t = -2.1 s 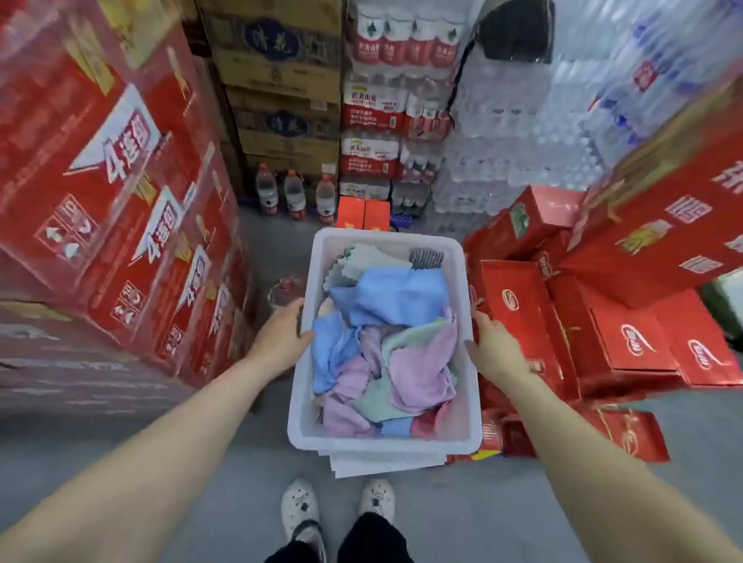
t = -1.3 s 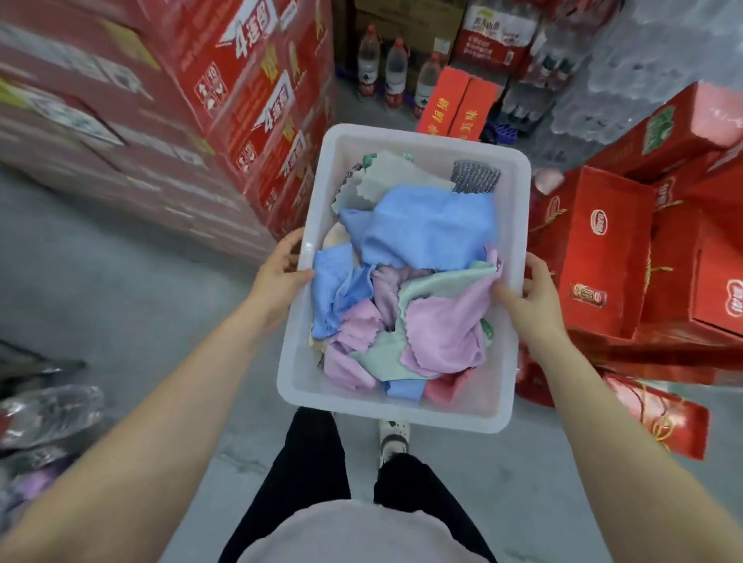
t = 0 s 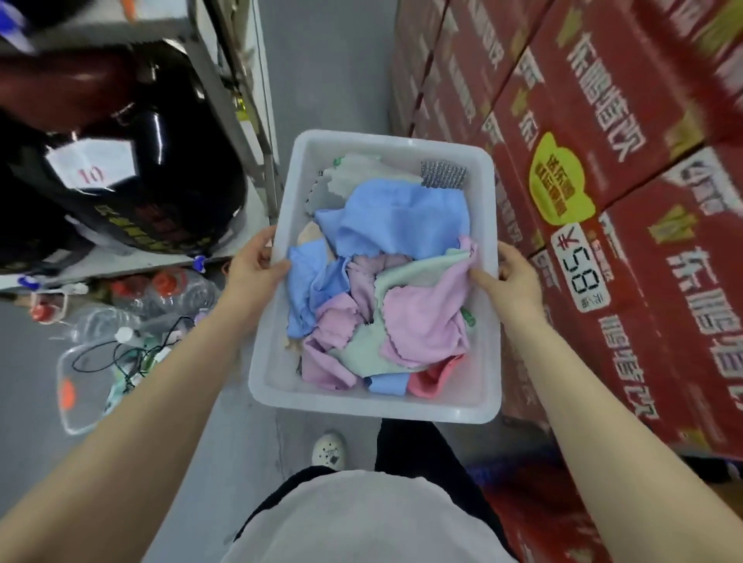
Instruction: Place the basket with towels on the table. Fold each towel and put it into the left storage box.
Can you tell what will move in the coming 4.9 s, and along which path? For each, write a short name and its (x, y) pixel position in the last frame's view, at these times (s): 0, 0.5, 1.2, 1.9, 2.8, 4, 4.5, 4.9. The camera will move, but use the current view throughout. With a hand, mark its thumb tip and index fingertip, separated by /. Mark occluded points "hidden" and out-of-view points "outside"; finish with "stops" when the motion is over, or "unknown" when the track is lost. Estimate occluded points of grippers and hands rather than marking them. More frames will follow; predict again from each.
white plastic towel basket: (383, 276) (357, 59) outside outside outside outside stops
blue towel: (403, 218) outside outside outside outside outside outside outside
light grey towel: (366, 174) outside outside outside outside stops
blue towel: (329, 223) outside outside outside outside stops
left hand: (287, 263)/(283, 230) (278, 40)/(258, 21) outside outside outside outside outside outside
right hand: (469, 266)/(482, 243) outside outside outside outside outside outside outside

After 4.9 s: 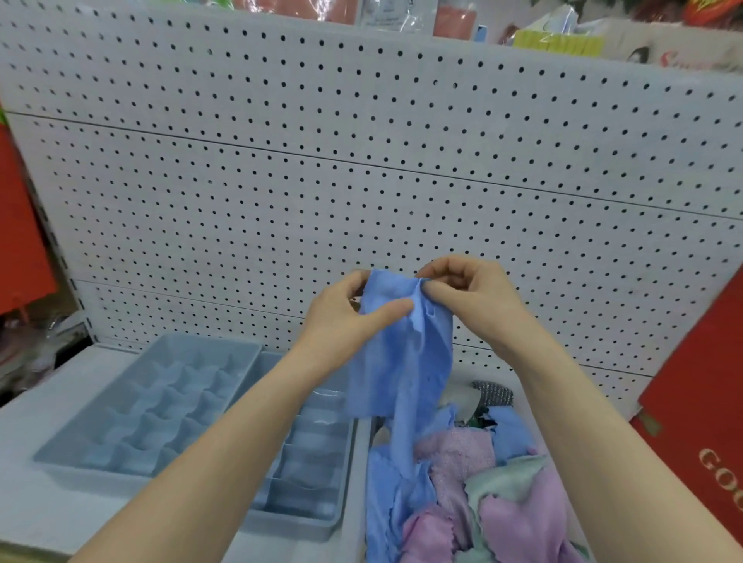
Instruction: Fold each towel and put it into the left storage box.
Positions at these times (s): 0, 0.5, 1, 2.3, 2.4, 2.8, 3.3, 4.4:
blue towel: (401, 354) (415, 338) (396, 332) (408, 325) (404, 332) (407, 332) (397, 338) (416, 357)
left hand: (404, 295)/(395, 289) (416, 289)/(411, 278) (393, 278)/(413, 275) (415, 240)/(410, 244) (413, 226)/(416, 239) (403, 274)/(386, 227) (399, 283)/(398, 280) (389, 309)/(404, 309)
right hand: (428, 288)/(417, 285) (444, 267)/(431, 266) (417, 308)/(417, 288) (425, 241)/(431, 255) (420, 241)/(421, 247) (432, 269)/(429, 252) (408, 339)/(400, 327) (440, 314)/(418, 315)

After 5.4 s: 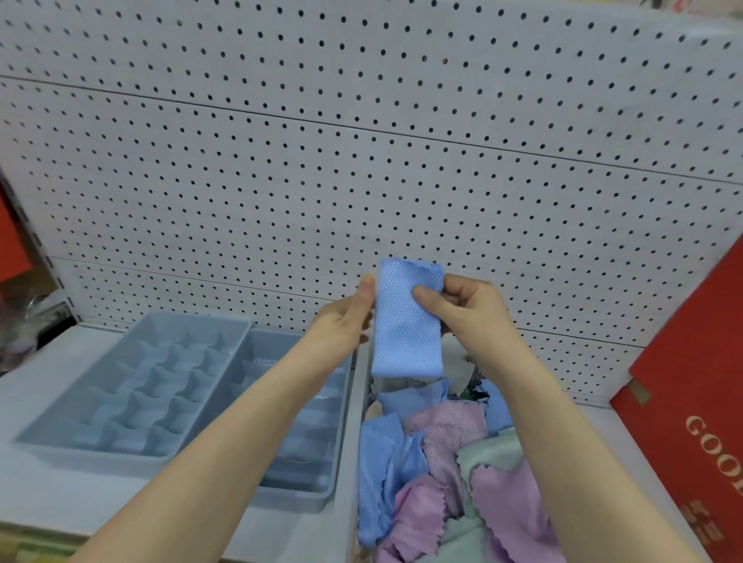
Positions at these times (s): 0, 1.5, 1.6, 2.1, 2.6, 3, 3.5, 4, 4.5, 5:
blue towel: (407, 319) (278, 339) (264, 336) (286, 326) (257, 322) (202, 312) (154, 332) (154, 338) stops
light grey towel: (455, 366) (455, 366) (455, 366) (455, 366) (455, 366) (455, 366) (455, 366) (455, 366) (455, 366) (409, 378)
left hand: (379, 272)/(393, 311) (265, 337)/(272, 323) (244, 326)/(262, 321) (215, 347)/(222, 325) (222, 379)/(234, 356) (138, 349)/(151, 323) (115, 346)/(127, 324) (115, 349)/(131, 333) (233, 361)/(251, 345) (345, 404)/(366, 395)
right hand: (419, 292)/(413, 295) (299, 340)/(280, 321) (296, 341)/(266, 321) (289, 332)/(296, 322) (263, 331)/(260, 320) (210, 320)/(208, 308) (165, 335)/(166, 329) (164, 339)/(172, 341) (312, 348)/(311, 342) (408, 368)/(415, 361)

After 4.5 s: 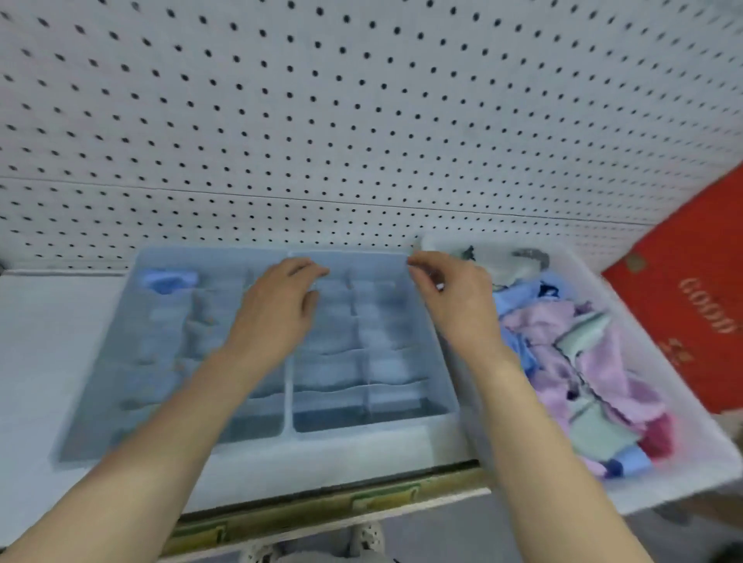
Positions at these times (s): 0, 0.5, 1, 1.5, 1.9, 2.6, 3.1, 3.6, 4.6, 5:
light grey towel: (506, 267) (463, 280) (516, 244) (454, 214) (390, 245) (268, 215) (250, 246) (301, 188) (289, 227) (278, 199)
left hand: (307, 296)/(320, 274) (455, 323)/(467, 310) (518, 221)/(510, 170) (517, 76)/(505, 94) (399, 92)/(381, 101) (243, 112)/(223, 78) (226, 82)/(207, 33) (227, 60)/(213, 101) (295, 60)/(291, 49) outside/(251, 12)
right hand: (416, 271)/(408, 263) (493, 275)/(495, 266) (587, 158)/(580, 191) (521, 164)/(530, 151) (407, 188)/(417, 181) (261, 107)/(253, 120) (251, 122)/(202, 152) (320, 73)/(281, 37) (290, 95)/(286, 45) (268, 82)/(281, 59)

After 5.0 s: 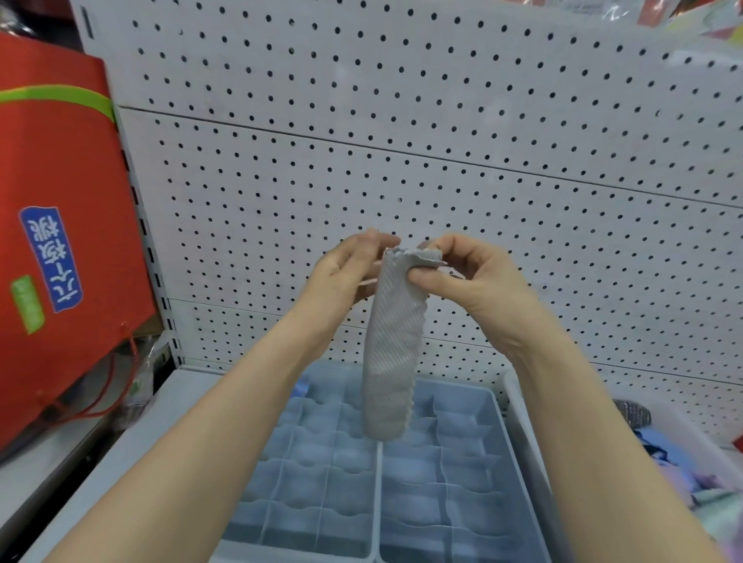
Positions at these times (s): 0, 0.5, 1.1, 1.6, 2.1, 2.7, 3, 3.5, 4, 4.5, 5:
light grey towel: (395, 339) (384, 325) (411, 356) (391, 335) (377, 346) (385, 362) (385, 357) (363, 371) (327, 398) (316, 374) (318, 388)
left hand: (387, 237)/(403, 243) (361, 258)/(373, 271) (370, 313)/(387, 310) (370, 290)/(376, 280) (365, 320)/(376, 333) (371, 339)/(373, 326) (356, 319)/(374, 320) (352, 359)/(355, 340) (316, 397)/(320, 370) (262, 394)/(260, 372) (254, 396)/(265, 370)
right hand: (409, 279)/(420, 268) (393, 321)/(394, 326) (427, 314)/(420, 321) (403, 310)/(409, 293) (400, 348)/(383, 329) (399, 340)/(387, 326) (412, 339)/(394, 341) (373, 364)/(364, 344) (340, 384)/(332, 373) (322, 381)/(319, 368) (324, 393)/(325, 382)

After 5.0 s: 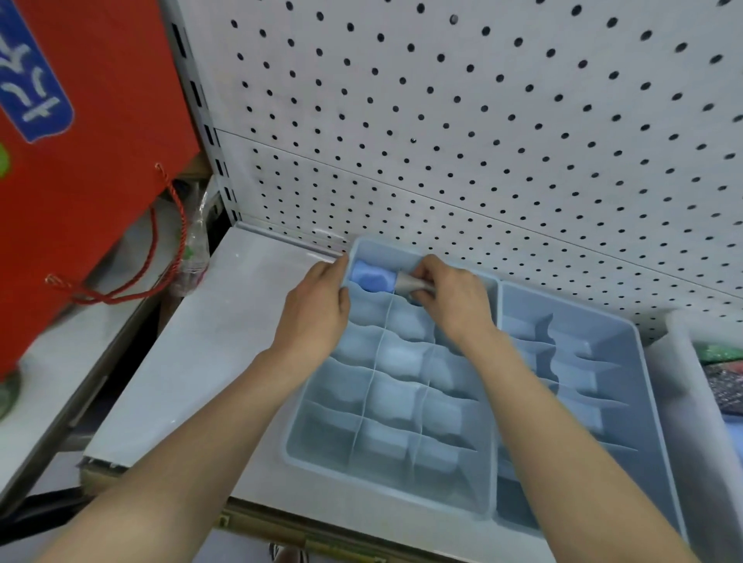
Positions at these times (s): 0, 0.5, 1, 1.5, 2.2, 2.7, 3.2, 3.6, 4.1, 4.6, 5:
light grey towel: (411, 283) (415, 289) (427, 297) (427, 297) hidden hidden hidden hidden hidden hidden hidden
blue towel: (735, 435) (735, 435) (735, 435) outside (661, 327) (635, 293) (577, 335) (555, 302) (577, 370) (586, 326) (596, 348)
left hand: (337, 287)/(349, 254) (338, 291)/(349, 257) (630, 413)/(657, 389) outside outside outside (710, 236)/(742, 174) (680, 230)/(688, 241) (686, 276)/(686, 291) (725, 238)/(718, 272) (737, 239)/outside
right hand: (418, 291)/(420, 278) (430, 294)/(431, 286) outside outside outside outside outside outside outside outside outside

